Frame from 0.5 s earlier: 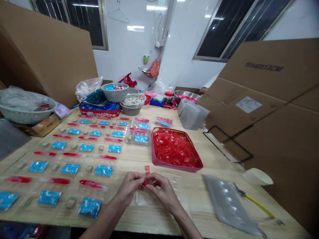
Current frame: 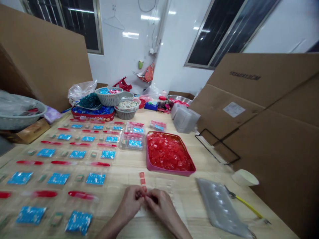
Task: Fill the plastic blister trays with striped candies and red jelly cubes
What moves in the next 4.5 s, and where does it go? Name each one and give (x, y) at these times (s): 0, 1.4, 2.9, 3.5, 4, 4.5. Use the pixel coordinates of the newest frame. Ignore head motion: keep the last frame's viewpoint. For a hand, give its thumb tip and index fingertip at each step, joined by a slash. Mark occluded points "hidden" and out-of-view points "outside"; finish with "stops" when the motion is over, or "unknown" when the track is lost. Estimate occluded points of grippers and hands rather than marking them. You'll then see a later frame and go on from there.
clear plastic blister tray: (140, 193) (140, 193) (140, 193) (140, 193) (130, 188) (127, 189)
red jelly cube: (143, 181) (143, 181) (143, 181) (143, 181) (130, 177) (128, 184)
red jelly cube: (144, 190) (138, 178) (138, 178) (138, 178) (135, 184) (132, 190)
red jelly cube: hidden (139, 187) (137, 186) (136, 186) (134, 191) (129, 195)
red jelly cube: hidden hidden hidden (137, 194) (133, 201) hidden
left hand: (145, 199)/(146, 199) (138, 187)/(142, 187) (137, 193)/(140, 196) (135, 196)/(139, 200) (126, 220)/(134, 208) (121, 214)/(132, 203)
right hand: (147, 197)/(145, 201) (163, 158)/(157, 156) (143, 193)/(139, 195) (140, 194)/(136, 200) (146, 179)/(139, 177) (147, 175)/(144, 176)

